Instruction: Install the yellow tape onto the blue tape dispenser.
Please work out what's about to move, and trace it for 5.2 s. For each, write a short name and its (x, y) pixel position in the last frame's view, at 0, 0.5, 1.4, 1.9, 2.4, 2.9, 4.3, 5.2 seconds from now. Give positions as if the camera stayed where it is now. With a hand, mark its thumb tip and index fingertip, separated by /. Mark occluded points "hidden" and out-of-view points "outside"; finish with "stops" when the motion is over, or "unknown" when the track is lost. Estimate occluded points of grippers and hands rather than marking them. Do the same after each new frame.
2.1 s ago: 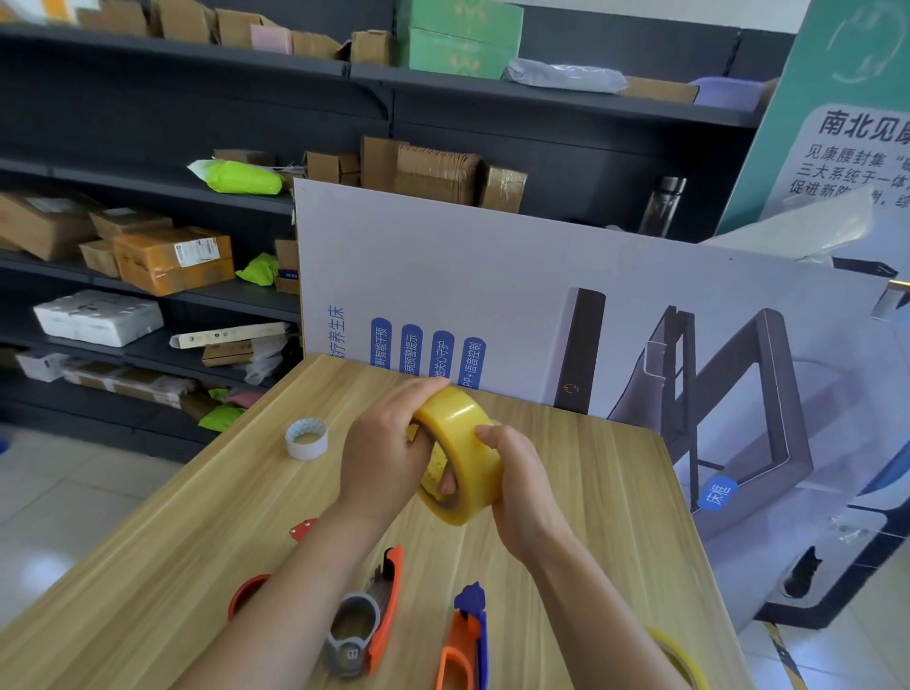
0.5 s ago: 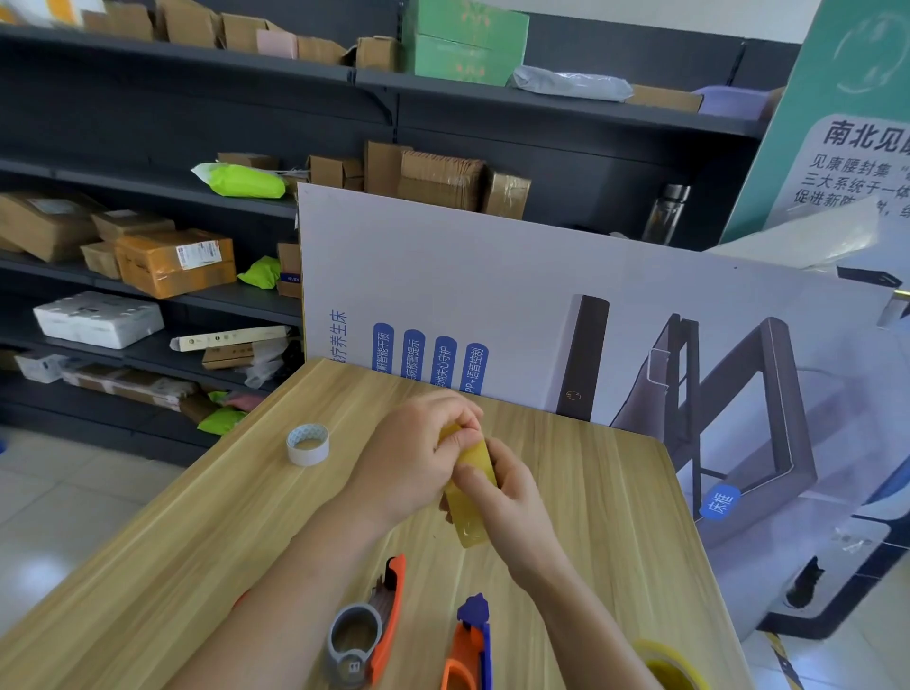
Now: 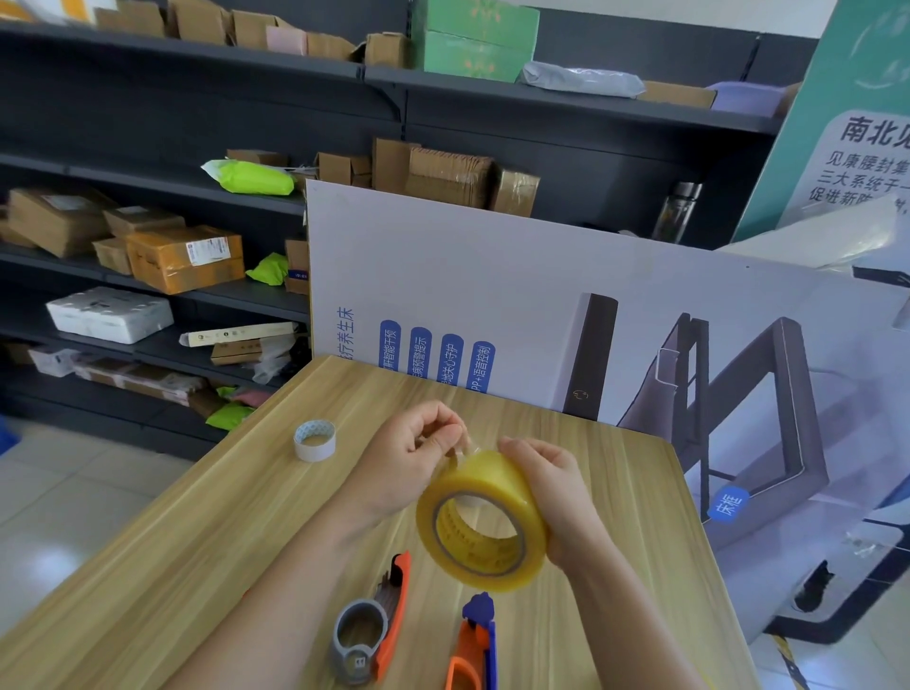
yellow tape roll: (482, 522) (487, 563) (473, 546) (497, 587) (461, 614) (433, 675) outside (455, 603)
blue and orange tape dispenser: (472, 649) (472, 649) (472, 649) (472, 649) (472, 649) (472, 629) (486, 646) (450, 546)
left hand: (455, 427)/(468, 442) (461, 479)/(491, 455) (440, 494)/(442, 500) (439, 559)/(460, 560) (455, 601)/(446, 585) (437, 641)/(447, 619) (457, 670)/(452, 657) (437, 516)/(460, 563)
right hand: (494, 437)/(488, 456) (477, 477)/(469, 496) (445, 551)/(468, 521) (460, 614)/(483, 571) (429, 660)/(449, 622) outside/(495, 688) (526, 670)/(520, 664) (455, 636)/(447, 595)

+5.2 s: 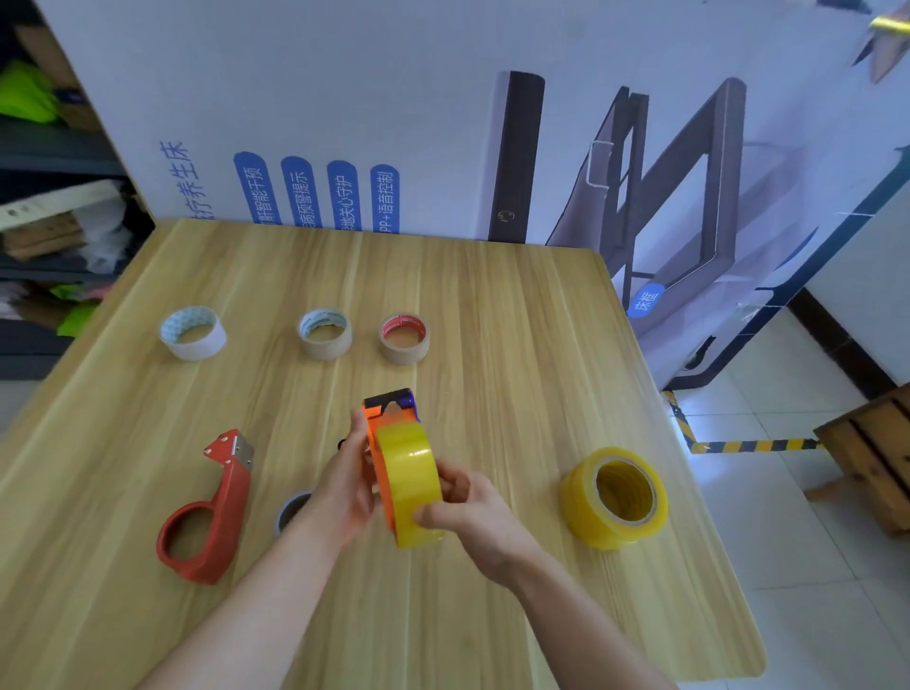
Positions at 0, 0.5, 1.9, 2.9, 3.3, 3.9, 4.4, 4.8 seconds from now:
yellow tape roll: (408, 482) (412, 419) (436, 394) (419, 423) (410, 423) (415, 413) (421, 415) (423, 415)
blue and orange tape dispenser: (387, 448) (380, 370) (412, 339) (388, 368) (375, 366) (381, 357) (374, 359) (386, 356)
left hand: (367, 398)/(405, 434) (369, 329)/(398, 310) (403, 280)/(390, 288) (355, 299)/(354, 302) (360, 262)/(347, 271) (326, 215)/(316, 228) (322, 185)/(314, 195) (317, 123)/(313, 138)
right hand: (415, 523)/(397, 478) (401, 402)/(385, 399) (401, 369)/(414, 385) (399, 427)/(397, 404) (388, 436)/(389, 412) (385, 427)/(393, 403) (382, 380)/(388, 391) (402, 361)/(396, 389)

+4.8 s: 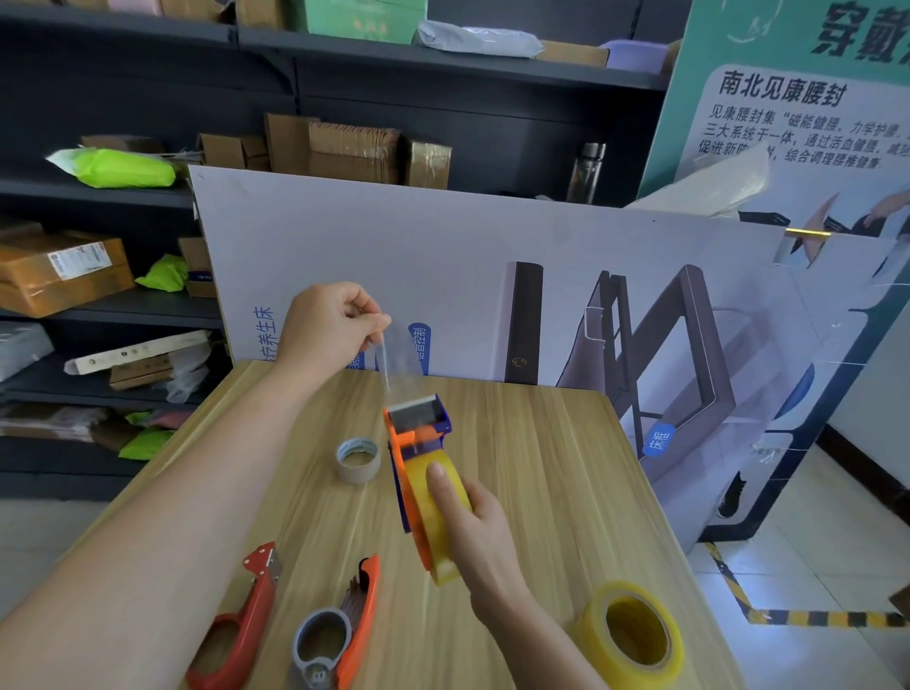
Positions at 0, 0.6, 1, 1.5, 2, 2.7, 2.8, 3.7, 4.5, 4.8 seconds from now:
yellow tape roll: (437, 514) (450, 514) (458, 506) (468, 495) (491, 504) (515, 460) (514, 457) (520, 522) outside outside
blue and orange tape dispenser: (412, 461) (412, 478) (422, 469) (424, 458) (451, 465) (495, 422) (494, 418) (490, 460) (480, 671) outside
left hand: (381, 315)/(378, 323) (377, 286)/(375, 295) (373, 276)/(368, 284) (338, 267)/(336, 273) (356, 361)/(357, 353) (442, 476)/(448, 481) (452, 480)/(460, 486) (478, 533)/(489, 556) outside outside
right hand: (423, 469)/(417, 494) (434, 459)/(430, 489) (445, 472)/(442, 500) (457, 468)/(447, 481) (510, 477)/(489, 487) (544, 415)/(524, 417) (543, 413)/(522, 412) (538, 463)/(523, 477) (493, 682)/outside outside

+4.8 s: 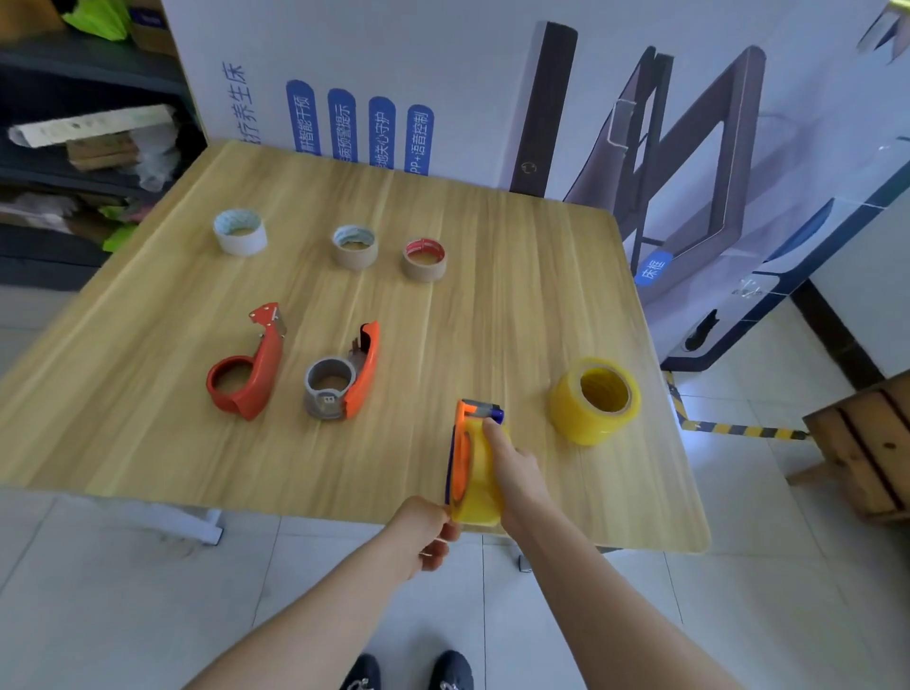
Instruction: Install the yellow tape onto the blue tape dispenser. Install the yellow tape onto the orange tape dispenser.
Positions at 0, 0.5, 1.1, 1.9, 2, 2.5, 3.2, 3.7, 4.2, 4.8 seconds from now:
yellow tape roll: (478, 474) (482, 460) (488, 461) (528, 455) stops
yellow tape roll: (600, 394) (600, 394) (600, 394) (594, 393) (590, 394) (568, 408) (581, 302) (558, 205) (571, 187) (571, 181)
left hand: (441, 525)/(458, 526) (441, 523)/(450, 531) (476, 458)/(476, 453) (517, 413)/(522, 396) (542, 400)/(546, 384) (592, 377)/(579, 357) (611, 257)/(623, 228) (587, 163)/(582, 170) (609, 112)/(629, 88) (628, 100)/(651, 57)
right hand: (484, 419)/(485, 455) (474, 423)/(479, 457) (475, 440)/(481, 453) (571, 435)/(588, 428) (596, 421)/(611, 413) (619, 386)/(631, 387) (649, 269)/(658, 245) (674, 149)/(632, 176) (692, 92)/(638, 118) (680, 116)/(639, 100)

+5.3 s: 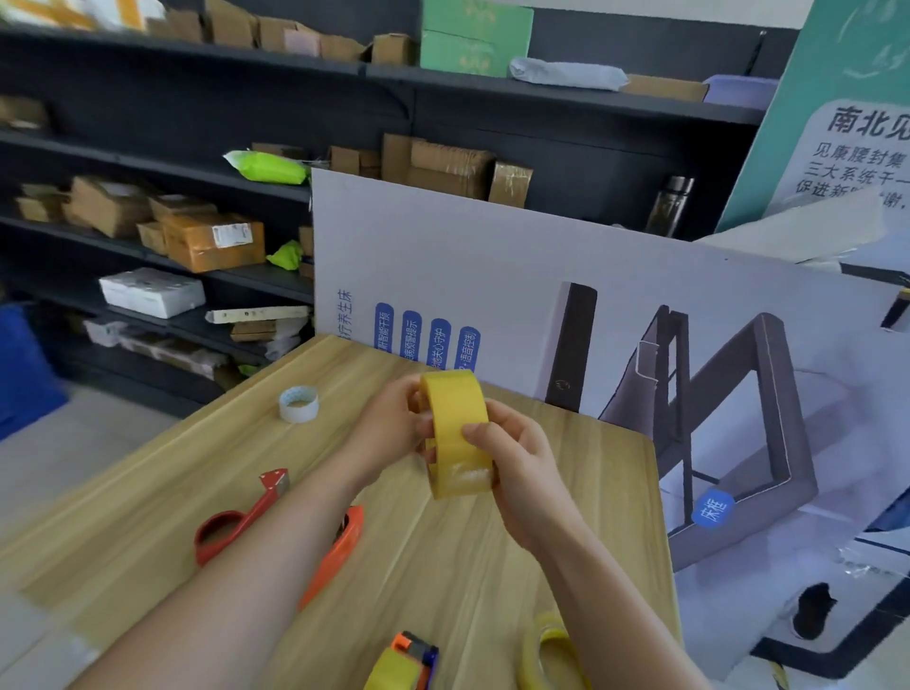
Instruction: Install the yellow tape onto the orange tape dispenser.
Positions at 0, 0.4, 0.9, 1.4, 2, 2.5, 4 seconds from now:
yellow tape roll: (456, 434) (344, 417) (225, 412) (246, 390) (273, 390) (261, 391) (306, 484)
left hand: (438, 416)/(455, 398) (329, 395)/(356, 368) (224, 402)/(240, 400) (247, 337)/(269, 340) (291, 336)/(304, 326) (262, 353)/(280, 355) (282, 454)/(302, 465)
right hand: (463, 429)/(436, 406) (343, 396)/(321, 388) (212, 383)/(178, 391) (231, 371)/(232, 369) (245, 373)/(276, 376) (252, 373)/(276, 376) (273, 494)/(303, 483)

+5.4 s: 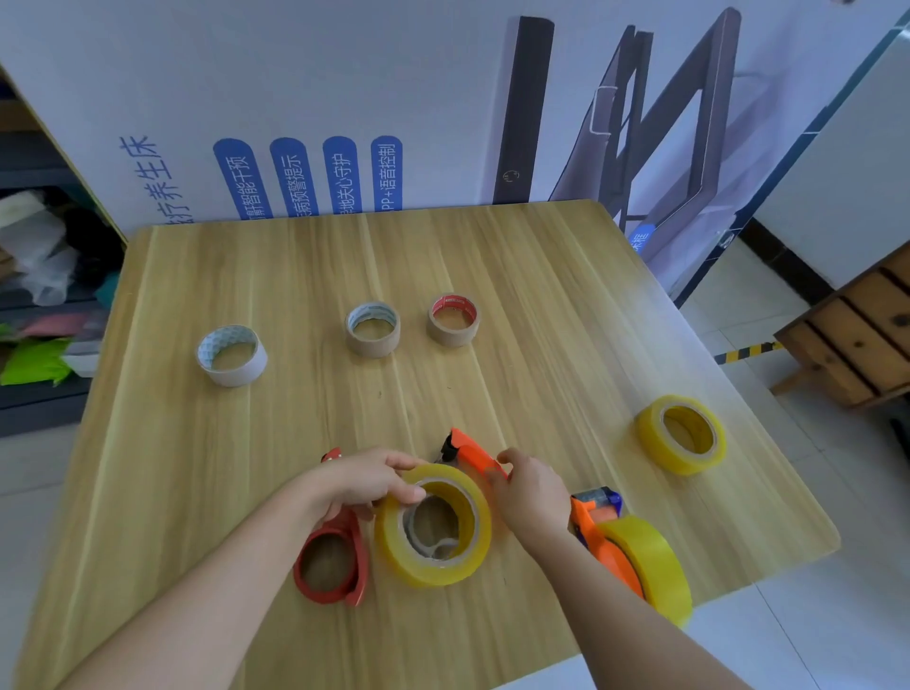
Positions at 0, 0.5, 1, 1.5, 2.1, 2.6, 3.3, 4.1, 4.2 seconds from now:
yellow tape roll: (432, 524) (445, 532) (438, 513) (433, 513) (442, 499) (426, 385) (481, 332) (505, 354) (492, 346)
orange and gray tape dispenser: (462, 491) (462, 489) (462, 489) (462, 489) (472, 468) (460, 382) (437, 281) (463, 258) (451, 260)
left hand: (423, 494)/(442, 475) (434, 510)/(447, 475) (427, 487)/(435, 452) (421, 465)/(422, 462) (422, 430)/(422, 453) (390, 316)/(444, 348) (429, 239)/(433, 206) (524, 327)/(511, 198) (537, 370)/(516, 236)
right hand: (493, 457)/(498, 459) (471, 515)/(476, 512) (460, 488)/(468, 499) (464, 477)/(465, 501) (428, 542)/(445, 529) (439, 426)/(431, 404) (504, 265)/(455, 295) (446, 316)/(455, 293) (452, 306)/(454, 294)

